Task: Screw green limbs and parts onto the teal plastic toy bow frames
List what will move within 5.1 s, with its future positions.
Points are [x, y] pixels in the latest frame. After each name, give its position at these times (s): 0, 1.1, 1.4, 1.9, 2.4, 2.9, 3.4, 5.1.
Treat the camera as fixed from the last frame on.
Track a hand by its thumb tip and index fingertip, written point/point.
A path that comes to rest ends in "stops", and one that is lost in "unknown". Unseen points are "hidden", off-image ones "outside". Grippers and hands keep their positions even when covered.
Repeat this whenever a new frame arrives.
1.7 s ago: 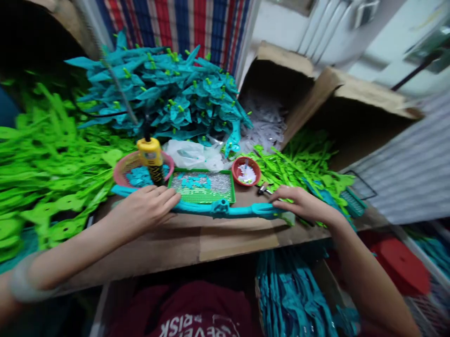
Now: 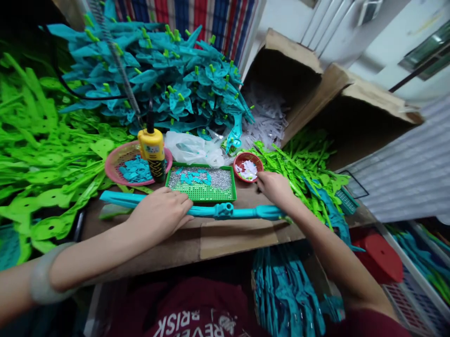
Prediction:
teal toy bow with green limbs: [223, 212] [227, 216] [225, 221] [237, 220] [222, 234] [221, 236] [206, 236] [229, 247]
thin metal hand tool: [255, 182] [207, 227] [207, 211] [222, 215] [305, 128] [245, 175] stops
left hand: [191, 214]/[183, 214] [194, 214]/[187, 217] [194, 222]/[186, 224] [197, 225]/[191, 228] [181, 229]/[181, 236] [171, 243]/[185, 234] [163, 239]/[176, 231] [122, 240]/[109, 226]
right hand: [261, 178]/[258, 177] [210, 246]/[211, 248] [212, 207]/[212, 213] [231, 217]/[228, 222] [289, 150]/[278, 150] [254, 254]/[242, 218] [247, 240]/[247, 228] [258, 256]/[253, 242]

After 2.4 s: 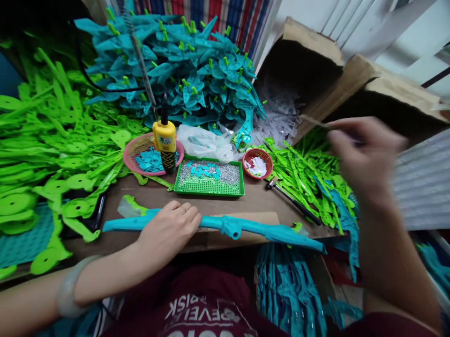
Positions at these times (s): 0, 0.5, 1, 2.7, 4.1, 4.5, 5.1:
teal toy bow with green limbs: [229, 227] [228, 228] [213, 227] [235, 240] [233, 243] [237, 244] [249, 261]
thin metal hand tool: [322, 124] [254, 172] stops
black-handled hammer: [292, 200] [292, 200] [292, 200] [292, 200] [292, 200] [292, 200] [280, 192]
left hand: [190, 219]/[190, 225] [181, 230]/[194, 223] [173, 227]/[185, 220] [137, 224]/[126, 210] [135, 217]/[124, 206] [144, 230]/[142, 224] [190, 270]/[191, 293]
right hand: [303, 147]/[291, 147] [259, 249]/[249, 213] [253, 235]/[254, 223] [263, 252]/[258, 238] unknown

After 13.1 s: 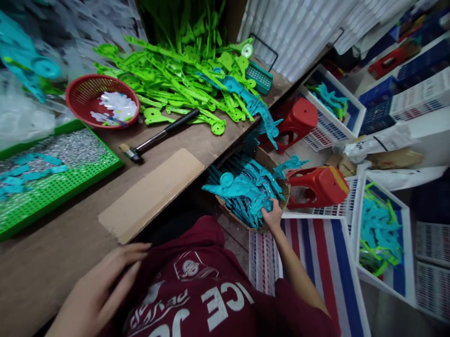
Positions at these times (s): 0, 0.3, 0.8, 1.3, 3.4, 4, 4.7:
teal bow frame half: [259, 195] [230, 232] [189, 212] [123, 195] [81, 189] stops
green plastic bow limb: hidden hidden hidden hidden outside [60, 233] [12, 232]
left hand: [155, 246]/[160, 241] [224, 218]/[225, 231] [167, 208]/[174, 211] outside/[20, 207] outside [66, 251]/[77, 221] [44, 245]/[60, 215]
right hand: [262, 207]/[266, 197] [247, 228]/[242, 212] [211, 198]/[198, 184] [160, 177]/[143, 164] [25, 209]/[27, 214] [37, 234]/[34, 241] [3, 244]/outside

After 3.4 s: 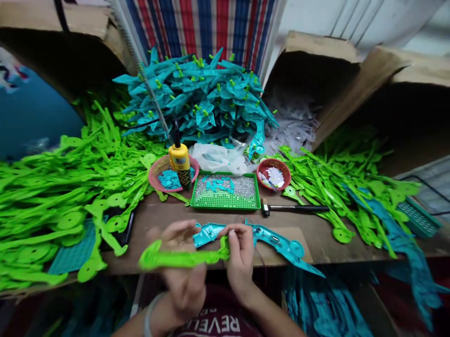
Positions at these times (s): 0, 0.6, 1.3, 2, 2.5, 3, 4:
teal bow frame half: [252, 234] [252, 234] [252, 234] [252, 234] [241, 238] [246, 236] [246, 236]
green plastic bow limb: [184, 256] [216, 250] [214, 236] [220, 231] [213, 214] [209, 218] [228, 228]
left hand: [208, 244]/[199, 216] [218, 270]/[221, 247] [214, 254]/[219, 236] [217, 244]/[225, 240] [209, 233]/[212, 230] [208, 229]/[215, 227] [227, 240]/[234, 223]
right hand: [230, 232]/[225, 232] [223, 249]/[221, 253] [217, 245]/[216, 249] [219, 244]/[224, 246] [233, 230]/[233, 228] [220, 253]/[213, 234] [232, 229]/[234, 233]

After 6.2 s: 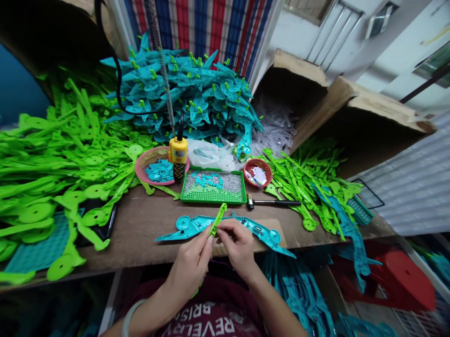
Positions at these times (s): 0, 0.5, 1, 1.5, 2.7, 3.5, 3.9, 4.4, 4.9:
teal bow frame half: [232, 225] [232, 225] [232, 225] [232, 225] [240, 212] [245, 212] [245, 212] [245, 212] [241, 211]
green plastic bow limb: [212, 234] [208, 246] [204, 246] [154, 200] [177, 213] [181, 215] [182, 215] [183, 216] [178, 215]
left hand: [211, 238]/[218, 225] [210, 243]/[218, 232] [201, 258]/[212, 243] [168, 209]/[169, 209] [177, 228]/[180, 216] [183, 226]/[192, 222] [187, 223]/[192, 223] [185, 228]/[192, 226] [177, 224]/[186, 225]
right hand: [218, 230]/[215, 230] [217, 240]/[211, 236] [203, 244]/[204, 239] [185, 217]/[185, 203] [219, 234]/[217, 221] [206, 220]/[206, 223] [202, 228]/[203, 231] [211, 225]/[208, 226] [205, 223]/[203, 224]

